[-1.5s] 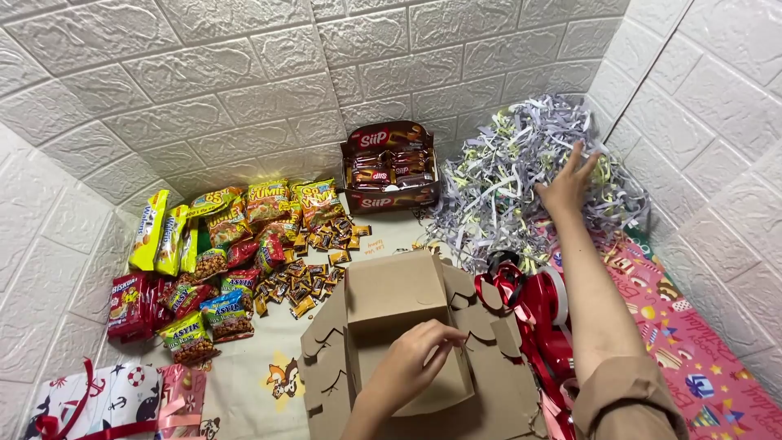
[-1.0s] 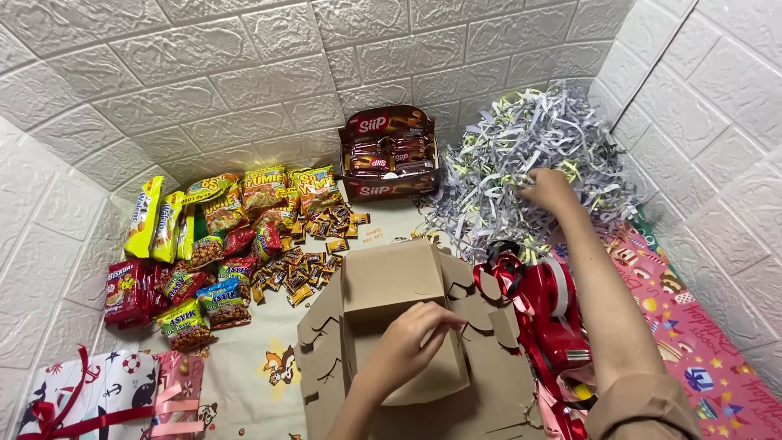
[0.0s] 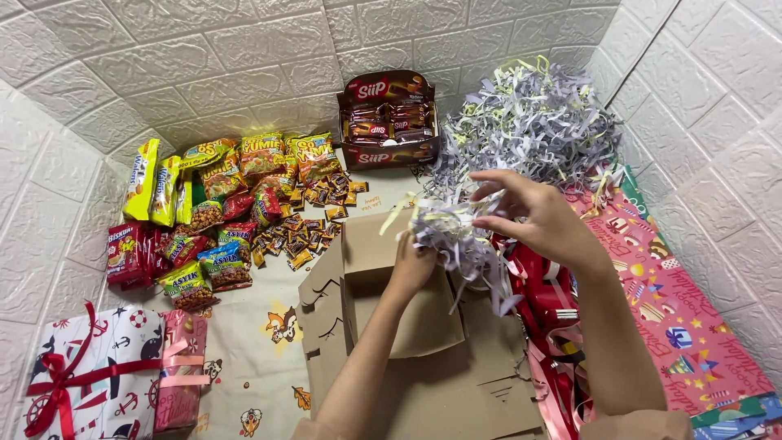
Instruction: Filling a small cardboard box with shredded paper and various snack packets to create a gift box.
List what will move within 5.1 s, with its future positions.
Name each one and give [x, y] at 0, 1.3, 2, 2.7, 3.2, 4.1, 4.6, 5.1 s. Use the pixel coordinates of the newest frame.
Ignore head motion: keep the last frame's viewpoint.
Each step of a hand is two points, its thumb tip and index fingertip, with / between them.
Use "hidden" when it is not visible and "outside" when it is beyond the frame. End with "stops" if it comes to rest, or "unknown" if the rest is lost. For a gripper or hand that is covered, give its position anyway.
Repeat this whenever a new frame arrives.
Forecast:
handful of shredded paper: [455, 238] [317, 298] [413, 319] [403, 309] stops
left hand: [444, 241]/[449, 239] [307, 298]/[318, 294] [389, 354]/[384, 286] [388, 327]/[382, 282] [395, 331]/[394, 317] [404, 332]/[404, 316] [403, 337]/[393, 342] [384, 330]/[395, 315]
right hand: [477, 227]/[469, 175] [535, 202]/[540, 176] [445, 285]/[437, 266] [385, 333]/[380, 314] [408, 334]/[401, 312] [411, 324]/[396, 307] [407, 326]/[399, 296] [445, 269]/[448, 270]

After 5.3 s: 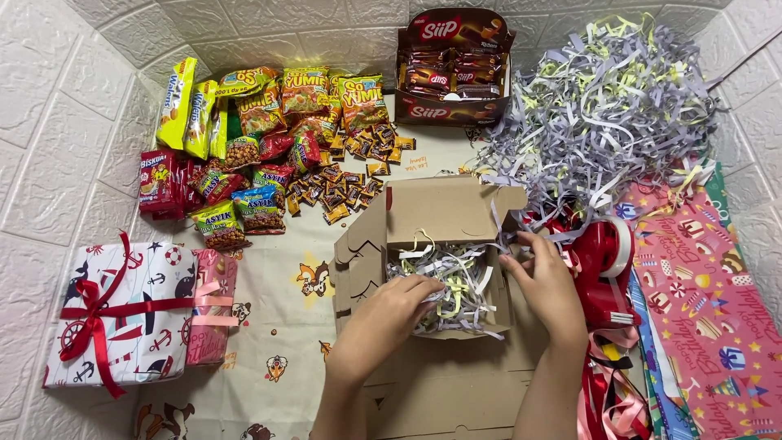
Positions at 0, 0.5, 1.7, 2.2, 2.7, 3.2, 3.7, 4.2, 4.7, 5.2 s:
handful of shredded paper: [447, 288] [449, 291] [450, 289] [446, 286] [445, 287] [444, 290] [428, 299] stops
yellow Walens Choco Soes packet: [176, 104] [176, 104] [176, 104] [176, 104] [176, 104] [176, 104] [176, 104] [176, 104] [173, 101] [184, 70]
left hand: [434, 307]/[440, 290] [434, 305]/[439, 263] [408, 304]/[437, 267] [450, 316]/[452, 283] [443, 314]/[447, 273] [425, 320]/[435, 278] [298, 287]/[304, 283] [266, 274]/[282, 260] [268, 258]/[286, 243] [267, 267]/[285, 249]
right hand: [503, 253]/[517, 235] [483, 263]/[479, 259] [495, 245]/[497, 235] [566, 229]/[581, 214] [549, 240]/[555, 220] [495, 255]/[499, 224] [376, 271]/[359, 243] [218, 111]/[203, 96] [178, 158]/[165, 133] [206, 122]/[196, 93]

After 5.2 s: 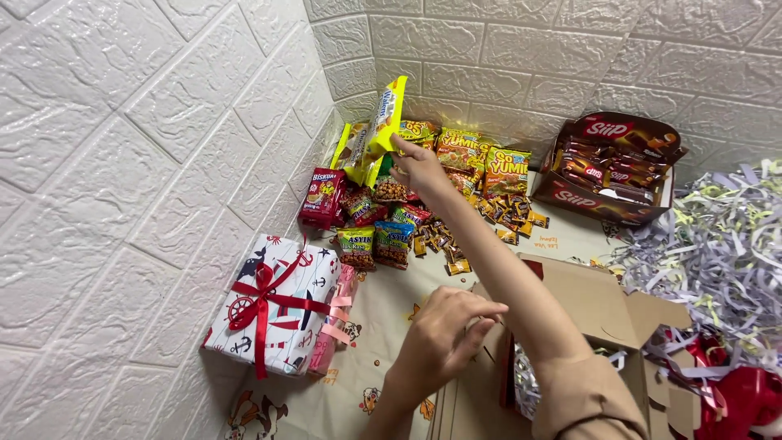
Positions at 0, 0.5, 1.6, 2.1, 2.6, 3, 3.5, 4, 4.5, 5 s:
yellow Walens Choco Soes packet: [386, 116] [533, 255] [632, 392] [567, 391] [564, 393] [571, 399] [580, 417] [577, 392] stops
left hand: [488, 323]/[501, 309] [472, 321]/[470, 308] [542, 406]/[510, 363] [507, 416]/[504, 371] [524, 414]/[515, 370] [534, 417]/[516, 370] [533, 389]/[537, 371] [540, 315]/[553, 317] [527, 284]/[541, 289] [528, 284]/[541, 289]
right hand: [396, 163]/[394, 138] [626, 352]/[597, 303] [681, 436]/[745, 401] [604, 402]/[632, 367] [555, 409]/[538, 380] [566, 419]/[548, 385] [585, 413]/[571, 384] [578, 249]/[577, 219] [502, 177]/[533, 147] [498, 167]/[540, 146]

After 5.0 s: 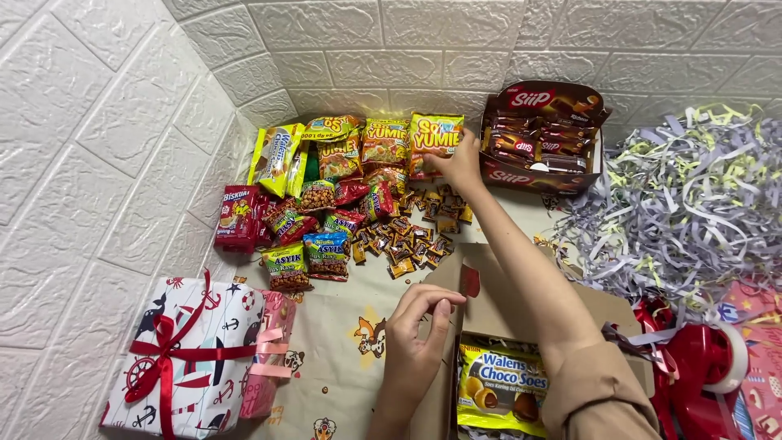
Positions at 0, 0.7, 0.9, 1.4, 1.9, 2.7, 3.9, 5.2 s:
So Yumie snack packet: [435, 145] [543, 328] [548, 341] [525, 395] [488, 398] [496, 393] [490, 389] [495, 395]
left hand: [444, 300]/[461, 301] [548, 374]/[514, 305] [551, 372]/[530, 318] [514, 339]/[496, 297] [500, 337]/[501, 312] [475, 390]/[495, 377] [440, 411]/[434, 401] outside
right hand: [425, 156]/[466, 127] [544, 379]/[585, 307] [573, 375]/[593, 323] [543, 409]/[543, 351] [498, 415]/[505, 371] [513, 423]/[510, 385] outside/[457, 434] [323, 254]/[345, 235]

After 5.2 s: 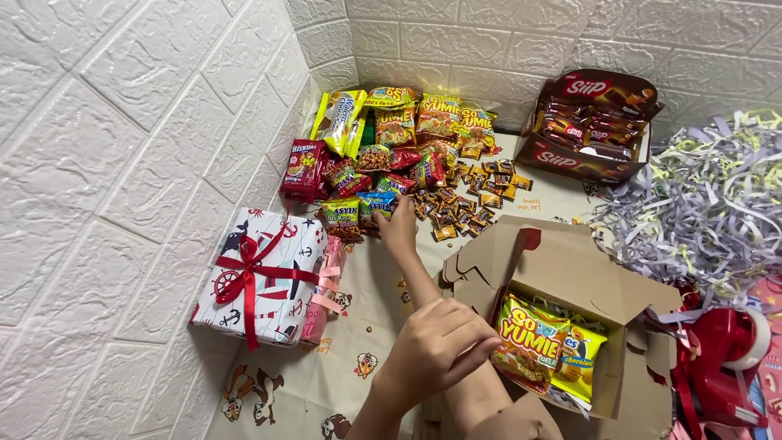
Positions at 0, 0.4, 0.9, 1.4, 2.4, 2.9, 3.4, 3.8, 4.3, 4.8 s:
blue Asyik snack packet: [376, 209] [461, 202] [615, 354] [586, 376] [572, 370] stops
brown Siip snack bar: hidden hidden hidden hidden hidden hidden hidden [588, 124] [640, 111] [674, 305]
left hand: [498, 339]/[488, 340] [495, 330]/[490, 333] [522, 337]/[527, 312] [502, 350]/[510, 309] [504, 367]/[512, 321] [548, 349]/[542, 345] [534, 337]/[528, 336] [526, 328]/[522, 328] [529, 343]/[521, 339] [518, 335]/[518, 325]
right hand: [375, 210]/[396, 196] [457, 221]/[486, 197] [627, 361]/[633, 332] [604, 382]/[596, 359] [561, 385]/[564, 349] [629, 248]/[625, 231] [579, 126]/[576, 117] [583, 138]/[567, 124] [625, 132]/[674, 78] [683, 323]/[712, 307]

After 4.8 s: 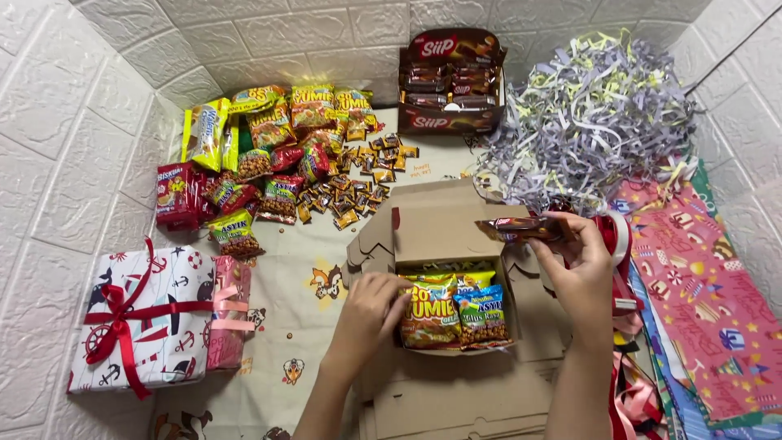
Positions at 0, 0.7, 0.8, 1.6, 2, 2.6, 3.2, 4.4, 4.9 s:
brown Siip snack bar: [523, 229] [456, 266] [453, 269] [427, 275] stops
red Biskuat packet: [172, 193] [172, 193] [172, 193] [172, 193] [172, 193] [172, 193] [172, 193] [511, 138] [482, 245]
left hand: [409, 297]/[409, 287] [399, 285]/[389, 261] [399, 284]/[390, 260] [401, 284]/[389, 260] [385, 291]/[385, 281] [311, 289]/[324, 299] [266, 300]/[284, 308] [312, 299]/[326, 302] [405, 298]/[405, 293]
right hand: [534, 242]/[554, 221] [466, 273]/[469, 254] [468, 272]/[468, 255] [464, 271]/[459, 266] [473, 275]/[464, 268] [368, 309]/[357, 289] [192, 190]/[191, 186] [493, 175]/[573, 102] [486, 262]/[494, 219]

